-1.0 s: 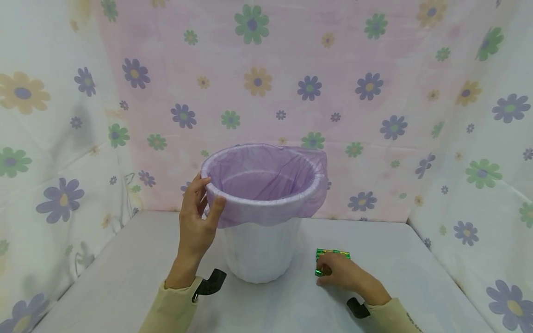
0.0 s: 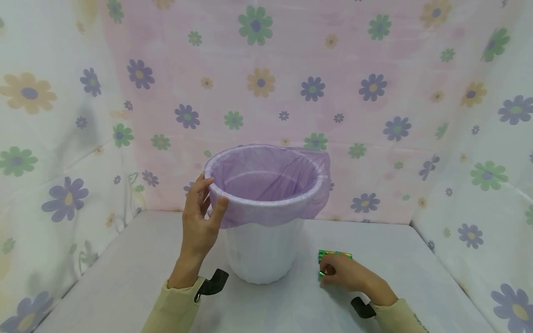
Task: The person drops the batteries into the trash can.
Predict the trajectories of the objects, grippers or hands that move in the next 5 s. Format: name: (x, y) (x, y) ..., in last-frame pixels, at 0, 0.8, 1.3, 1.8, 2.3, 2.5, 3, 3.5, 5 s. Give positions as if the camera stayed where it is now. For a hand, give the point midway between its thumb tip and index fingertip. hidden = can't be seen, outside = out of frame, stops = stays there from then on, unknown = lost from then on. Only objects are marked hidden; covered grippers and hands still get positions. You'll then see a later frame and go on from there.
green battery: (323, 275) (336, 251) (336, 220) (323, 188) (297, 173) (288, 173) (278, 180) (273, 183) hidden
right hand: (315, 278) (328, 257) (330, 226) (316, 193) (290, 178) (283, 179) (273, 185) (268, 186) (313, 180)

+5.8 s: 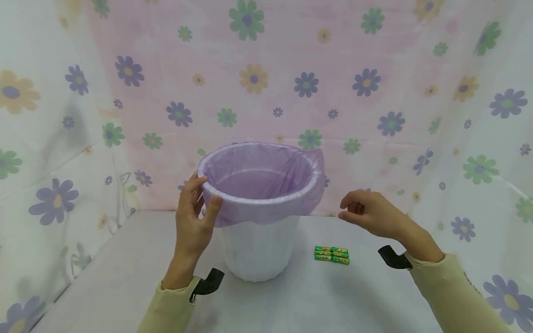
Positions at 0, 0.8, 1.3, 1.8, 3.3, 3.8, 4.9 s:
green battery: (340, 260) (340, 260) (340, 260) (339, 260) (336, 270) (335, 267) (340, 213)
right hand: (335, 214) (329, 244) (328, 257) (328, 263) (327, 273) (327, 270) (333, 220)

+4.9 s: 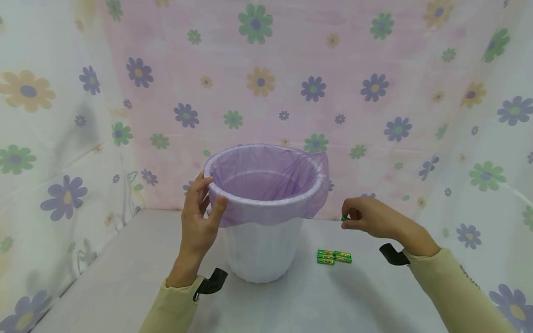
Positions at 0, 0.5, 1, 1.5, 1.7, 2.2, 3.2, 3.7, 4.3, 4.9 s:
green battery: (346, 219) (345, 185) (318, 169) (286, 169) (280, 173) (270, 183) hidden hidden hidden hidden
right hand: (337, 224) (337, 191) (310, 175) (280, 176) (274, 179) (264, 187) (266, 182) (281, 176) (314, 182) (327, 209)

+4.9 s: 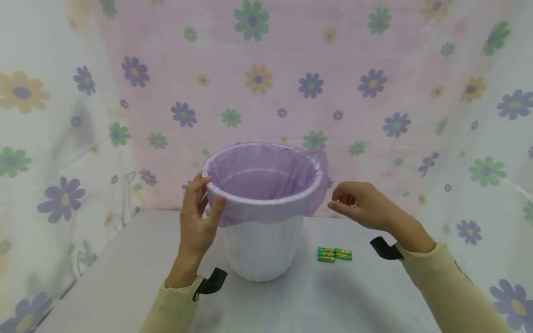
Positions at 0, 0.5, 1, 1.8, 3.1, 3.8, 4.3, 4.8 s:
green battery: (326, 259) (326, 259) (326, 259) (326, 259) (322, 268) (323, 269) (330, 253) (338, 232)
right hand: (326, 206) (322, 228) (319, 248) (314, 264) (314, 271) (314, 272) (322, 258) (331, 238)

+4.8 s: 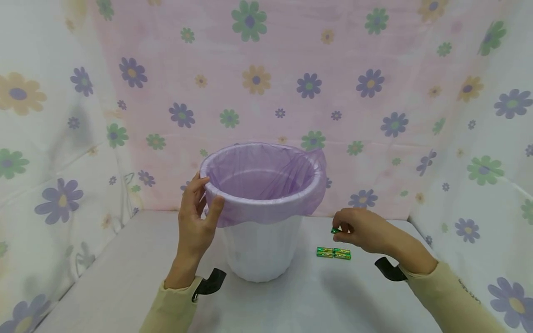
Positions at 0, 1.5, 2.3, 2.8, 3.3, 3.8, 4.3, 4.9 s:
green battery: (336, 231) (290, 169) (271, 175) (267, 176) (265, 196) hidden hidden hidden
right hand: (329, 238) (284, 175) (264, 181) (262, 182) (262, 182) (264, 179) (293, 171) (327, 198)

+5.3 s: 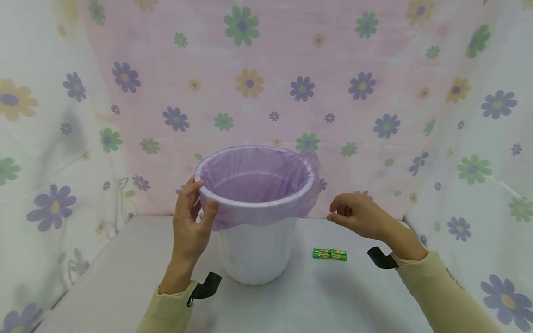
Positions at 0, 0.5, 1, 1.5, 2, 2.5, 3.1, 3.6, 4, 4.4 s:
green battery: (338, 257) (338, 257) (338, 257) (338, 257) (339, 259) (338, 266) (335, 265) (332, 256) (329, 242) (325, 217)
right hand: (324, 218) (324, 238) (325, 252) (325, 259) (328, 262) (329, 268) (325, 269) (324, 261) (323, 247) (321, 223)

